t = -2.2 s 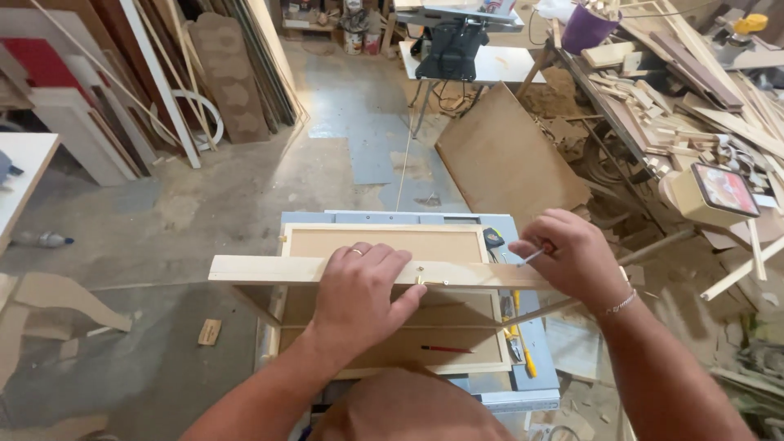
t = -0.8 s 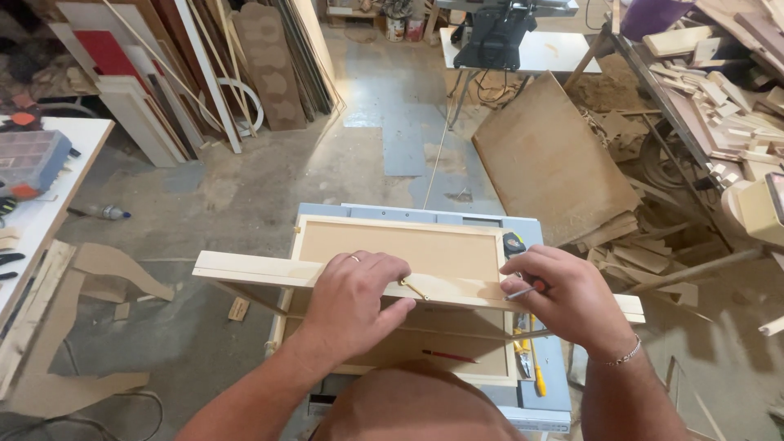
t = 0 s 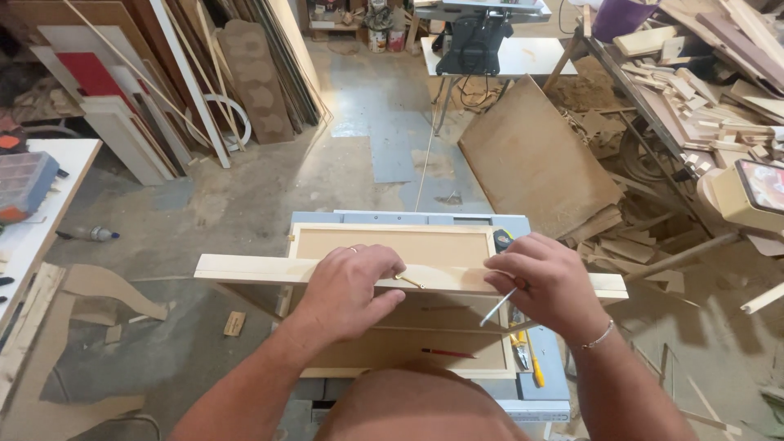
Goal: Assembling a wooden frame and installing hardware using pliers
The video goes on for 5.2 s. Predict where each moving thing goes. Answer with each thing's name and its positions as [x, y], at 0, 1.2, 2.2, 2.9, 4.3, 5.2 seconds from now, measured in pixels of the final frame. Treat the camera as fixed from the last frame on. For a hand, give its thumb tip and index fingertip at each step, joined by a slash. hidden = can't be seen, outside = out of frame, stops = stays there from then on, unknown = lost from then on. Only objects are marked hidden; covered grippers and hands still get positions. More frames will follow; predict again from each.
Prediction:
glazed wooden frame with brass hook latch: [410, 294] [387, 294] [392, 301] [429, 296] [401, 293] [386, 307]
black-handled screwdriver: [507, 298] [402, 290] [577, 286] [549, 356] [538, 363] [538, 363]
left hand: [398, 297]/[399, 271] [371, 285]/[371, 261] [383, 295]/[372, 276] [425, 290]/[411, 268] [202, 266]/[213, 262] [168, 310]/[186, 278]
right hand: [485, 273]/[485, 269] [414, 279]/[417, 271] [569, 259]/[556, 268] [546, 363]/[542, 350] [636, 294]/[609, 282] [623, 329]/[634, 284]

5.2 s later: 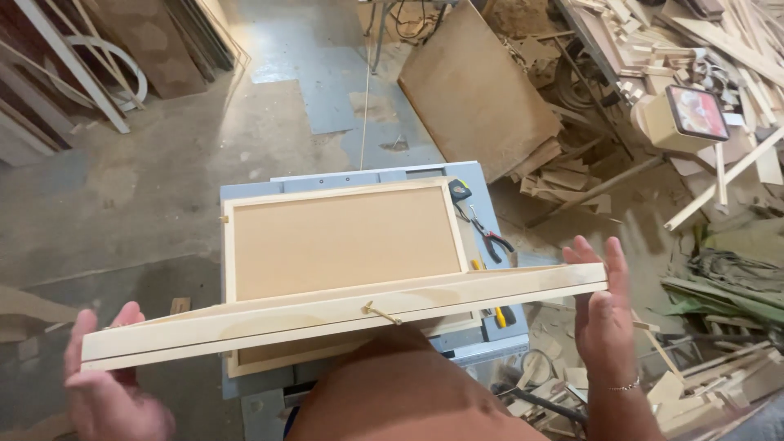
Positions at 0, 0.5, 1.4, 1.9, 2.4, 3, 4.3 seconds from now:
glazed wooden frame with brass hook latch: [361, 314] [373, 320] [283, 214] [290, 207] [263, 196] [237, 174] [213, 188]
left hand: [68, 381]/[89, 318] [60, 363]/[150, 336] outside outside outside outside outside
right hand: [608, 295]/[609, 242] [569, 299]/[566, 271] [411, 325]/[417, 314] [365, 343]/[386, 321] [345, 353]/[369, 339] [329, 302]/[336, 297] [261, 280]/[284, 244]

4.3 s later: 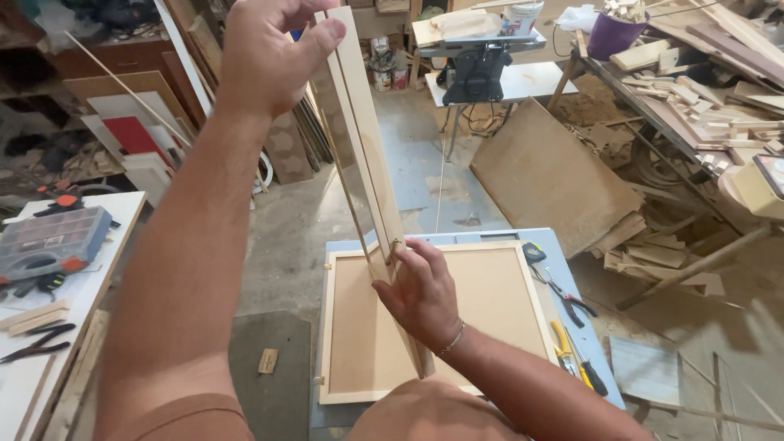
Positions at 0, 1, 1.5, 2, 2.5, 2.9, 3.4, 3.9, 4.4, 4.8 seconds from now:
left hand: [337, 25]/[335, 9] [346, 22]/[343, 1] [350, 26]/[346, 6] [346, 26]/[343, 5] [354, 44]/[332, 38] [362, 71]/[343, 61] [340, 49]/[319, 37] [337, 38]/[299, 23] [347, 42]/outside [352, 38]/outside
right hand: [377, 282]/[398, 251] [386, 250]/[408, 235] [396, 250]/[404, 239] [393, 300]/[410, 259] [408, 363]/[416, 315] [410, 360]/[421, 349] [414, 357]/[425, 346] [422, 357]/[434, 350] stops

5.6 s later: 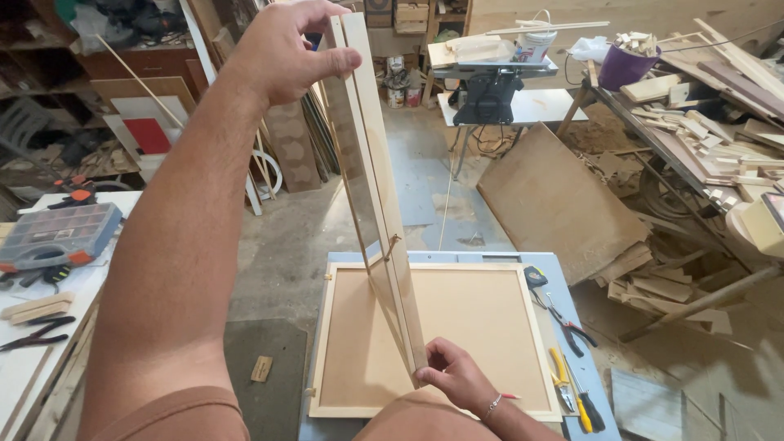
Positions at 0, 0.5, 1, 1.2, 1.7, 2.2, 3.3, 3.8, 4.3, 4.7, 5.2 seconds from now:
left hand: [359, 58]/[347, 15] [363, 60]/[345, 14] [365, 59]/[352, 24] [369, 59]/[354, 23] [370, 61]/[358, 34] [367, 67]/[359, 27] [370, 68]/[362, 32] [369, 69]/[360, 28] [367, 68]/[359, 28] [367, 68]/[359, 28] [359, 65]/[346, 25]
right hand: [418, 374]/[428, 367] [412, 339]/[423, 300] [398, 243]/[405, 220] [403, 244]/[407, 215] [390, 268]/[409, 243] [390, 273]/[405, 247] [391, 275]/[407, 256] [388, 275]/[397, 253] [386, 289]/[399, 255] [392, 283]/[397, 254] [392, 278]/[390, 253]

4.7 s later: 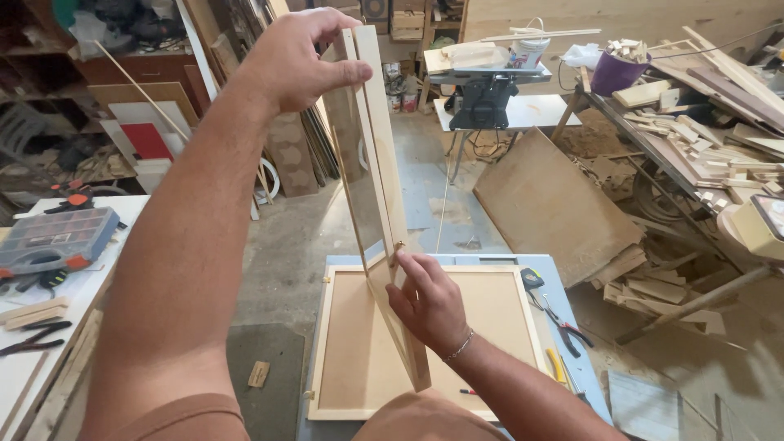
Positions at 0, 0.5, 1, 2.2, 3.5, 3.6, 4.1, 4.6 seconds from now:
glazed wooden frame with brass hook latch: [376, 208] [373, 204] [371, 211] [372, 218] [452, 273] [454, 275] [486, 260] [512, 240]
left hand: [369, 73]/[361, 34] [362, 70]/[348, 31] [361, 75]/[345, 50] [349, 73]/[337, 42] [546, 244]/[532, 206] [544, 245]/[529, 209] [571, 254]/[537, 194] [591, 220]/[560, 164]
right hand: [393, 284]/[399, 256] [393, 280]/[391, 254] [395, 285]/[387, 259] [407, 342]/[426, 290] [496, 361]/[503, 356] [500, 360]/[499, 352] [521, 348]/[535, 333] [536, 325]/[544, 326]

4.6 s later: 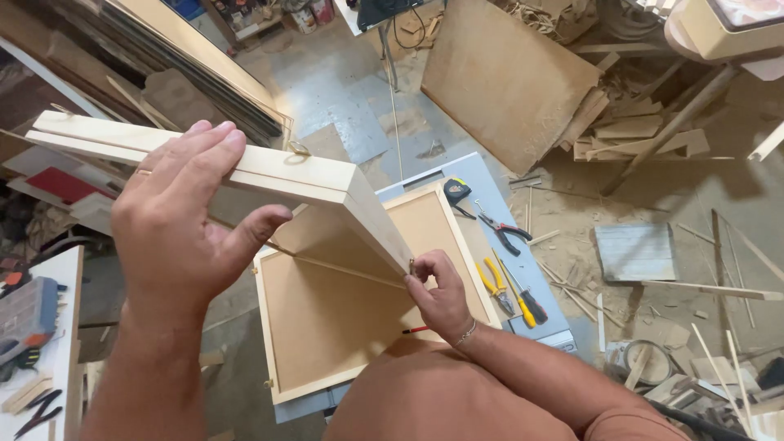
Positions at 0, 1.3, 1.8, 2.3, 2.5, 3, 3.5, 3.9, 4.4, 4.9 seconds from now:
glazed wooden frame with brass hook latch: [294, 227] [239, 206] [247, 216] [251, 228] [256, 229] [257, 229] [267, 236] [296, 246] [282, 248] [288, 242]
left hand: [287, 213]/[242, 141] [147, 118]/[161, 119] [162, 132]/[173, 132] [180, 147]/[196, 147] [195, 153]/[209, 152] [205, 152]/[220, 149] [234, 162]/[246, 162] [281, 178]/[289, 179] [279, 172]/[283, 173] [272, 181]/[271, 187]
right hand: [411, 275]/[416, 275] [370, 253]/[377, 257] [380, 249]/[381, 243] [383, 259]/[382, 251] [382, 272]/[382, 254] [385, 276]/[392, 272] [390, 285]/[390, 281] [400, 302]/[397, 302] [403, 307]/[394, 304] [395, 326]/[385, 325]

